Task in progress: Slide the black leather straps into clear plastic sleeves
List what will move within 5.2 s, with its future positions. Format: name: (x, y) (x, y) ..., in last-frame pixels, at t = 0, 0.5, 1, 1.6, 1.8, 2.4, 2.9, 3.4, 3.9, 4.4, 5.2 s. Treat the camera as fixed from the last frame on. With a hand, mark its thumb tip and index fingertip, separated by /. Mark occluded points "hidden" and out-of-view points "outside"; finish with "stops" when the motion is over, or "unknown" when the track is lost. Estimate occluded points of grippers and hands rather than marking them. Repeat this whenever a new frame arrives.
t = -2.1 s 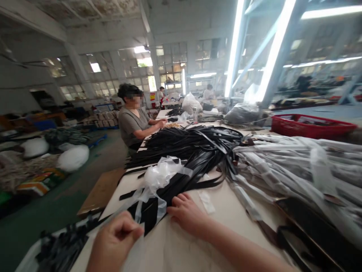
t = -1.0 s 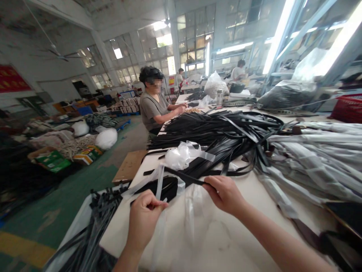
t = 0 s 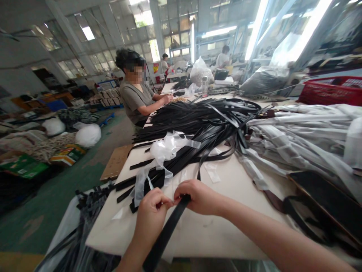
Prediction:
black leather strap: (182, 204) (195, 159) (189, 167) (182, 190) (184, 189) (187, 191) (187, 210) (188, 214) (195, 155) (184, 163) (185, 166)
clear plastic sleeve: (173, 230) (170, 232) (168, 226) (168, 231) (168, 231) (170, 238) (171, 234) (171, 235) (174, 196) (169, 187) (167, 190)
left hand: (170, 200)/(170, 209) (165, 204)/(163, 213) (160, 193)/(162, 198) (169, 196)/(167, 204) (168, 198)/(168, 205) (166, 204)/(172, 210) (173, 205)/(177, 213) (172, 200)/(175, 208) (172, 171)/(173, 178) (170, 167)/(166, 171) (172, 167)/(172, 170)
right hand: (181, 202)/(176, 204) (192, 171)/(183, 171) (188, 173)/(183, 170) (172, 202)/(178, 202) (174, 203)/(176, 201) (176, 197)/(173, 198) (180, 207)/(171, 207) (182, 204)/(181, 207) (190, 158)/(188, 164) (200, 165)/(193, 167) (201, 169)/(196, 170)

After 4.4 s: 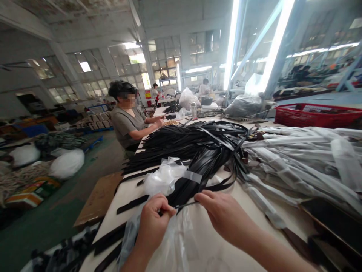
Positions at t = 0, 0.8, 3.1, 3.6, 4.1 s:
black leather strap: (188, 202) (190, 205) (198, 268) outside outside
clear plastic sleeve: (173, 242) (171, 247) hidden outside outside
left hand: (172, 208)/(168, 216) (174, 208)/(175, 214) unknown
right hand: (208, 205)/(200, 207) (209, 208)/(203, 210) outside outside outside

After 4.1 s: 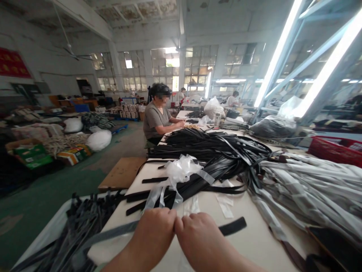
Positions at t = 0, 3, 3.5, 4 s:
left hand: (166, 220)/(166, 228) (149, 218)/(161, 204) (193, 229)/(202, 229) (191, 266)/(208, 256)
right hand: (187, 233)/(186, 235) (184, 254)/(182, 250) (211, 263)/(215, 258) (191, 202)/(185, 193)

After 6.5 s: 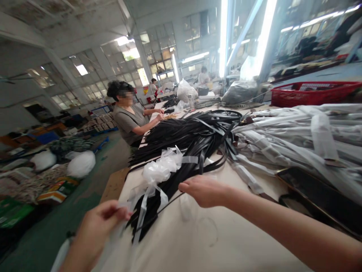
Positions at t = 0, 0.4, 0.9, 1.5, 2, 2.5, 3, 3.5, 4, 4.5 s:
black leather strap: (173, 200) (197, 154) (184, 175) (193, 167) (193, 174) (209, 166) (209, 167) (215, 169) (218, 172) (220, 174)
clear plastic sleeve: hidden (165, 199) (170, 197) (167, 202) (168, 202) (173, 205) (169, 203) (167, 205) stops
right hand: (196, 196)/(185, 195) (201, 165)/(200, 168) (185, 178)/(186, 175) (196, 172)/(192, 172) (194, 179)/(194, 181) (181, 189)/(186, 195) (191, 178)/(186, 177) (191, 180)/(195, 185) (192, 184)/(194, 188) (193, 186)/(195, 190)

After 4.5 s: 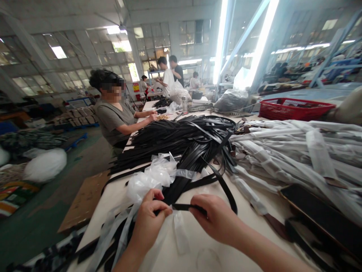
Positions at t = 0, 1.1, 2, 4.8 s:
black leather strap: (228, 194) (228, 192) (173, 253) hidden
clear plastic sleeve: (162, 240) (178, 240) outside hidden
left hand: (169, 208)/(171, 215) (175, 224)/(182, 230) (154, 268)/outside unknown
right hand: (194, 210)/(197, 216) (189, 228)/(192, 231) (185, 246)/(188, 246) unknown

